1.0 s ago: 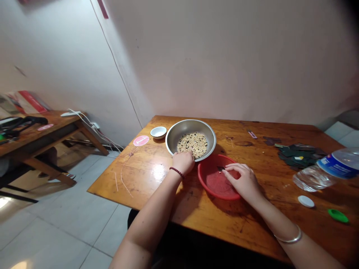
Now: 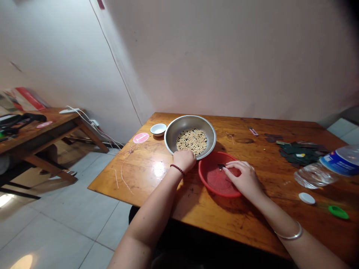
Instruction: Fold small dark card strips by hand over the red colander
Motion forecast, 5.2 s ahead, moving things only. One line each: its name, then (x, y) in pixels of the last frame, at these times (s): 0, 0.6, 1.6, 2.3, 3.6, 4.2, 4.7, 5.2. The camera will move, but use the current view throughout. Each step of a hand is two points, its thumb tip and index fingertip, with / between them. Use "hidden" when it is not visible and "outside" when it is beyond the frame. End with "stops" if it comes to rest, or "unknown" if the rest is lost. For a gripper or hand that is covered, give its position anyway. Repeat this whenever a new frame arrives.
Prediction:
left hand: (192, 154)/(190, 158) (193, 153)/(191, 157) (194, 153)/(192, 156) (194, 151)/(193, 155) (194, 148)/(196, 148) (199, 147)/(195, 148) (206, 153)/(192, 160) (204, 150)/(192, 156)

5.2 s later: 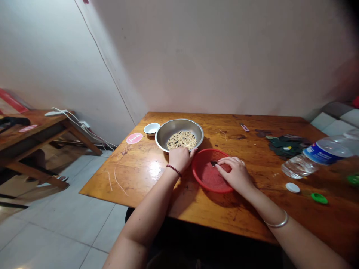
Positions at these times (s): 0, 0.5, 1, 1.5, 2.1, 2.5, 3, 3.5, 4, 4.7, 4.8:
left hand: (197, 149)/(186, 155) (196, 147)/(186, 155) (196, 147)/(186, 150) (195, 147)/(184, 150) (195, 148)/(187, 150) (194, 147)/(190, 149) (217, 163)/(215, 164) (220, 162)/(213, 162) (219, 161)/(215, 159) stops
right hand: (217, 165)/(218, 166) (216, 164)/(217, 166) (216, 165)/(216, 166) (216, 165)/(216, 166) (216, 165)/(216, 166) (216, 165)/(216, 166) (219, 162)/(217, 162) (219, 160)/(218, 163) stops

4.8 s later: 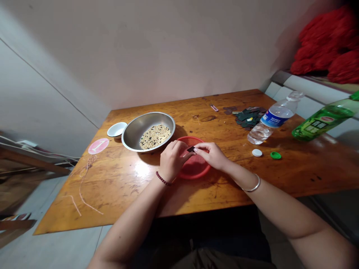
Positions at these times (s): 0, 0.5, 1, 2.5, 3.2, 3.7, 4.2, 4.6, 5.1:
right hand: (194, 149)/(190, 152) (194, 149)/(190, 150) (193, 149)/(191, 145) (194, 149)/(192, 148) (194, 150)/(192, 149) (194, 149)/(192, 148) (193, 149)/(192, 148) (193, 148)/(194, 146) (194, 150)/(192, 150)

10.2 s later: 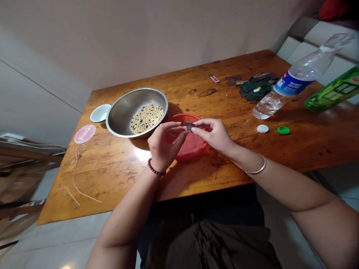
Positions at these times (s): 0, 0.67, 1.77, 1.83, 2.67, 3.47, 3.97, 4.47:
left hand: (187, 134)/(179, 125) (186, 130)/(185, 128) (186, 131)/(187, 127) (186, 131)/(187, 127) (186, 131)/(185, 131) (185, 133)/(184, 133) stops
right hand: (191, 130)/(191, 127) (191, 128)/(190, 128) (190, 130)/(188, 129) (190, 130)/(188, 129) (190, 131)/(189, 132) (190, 131)/(187, 131) stops

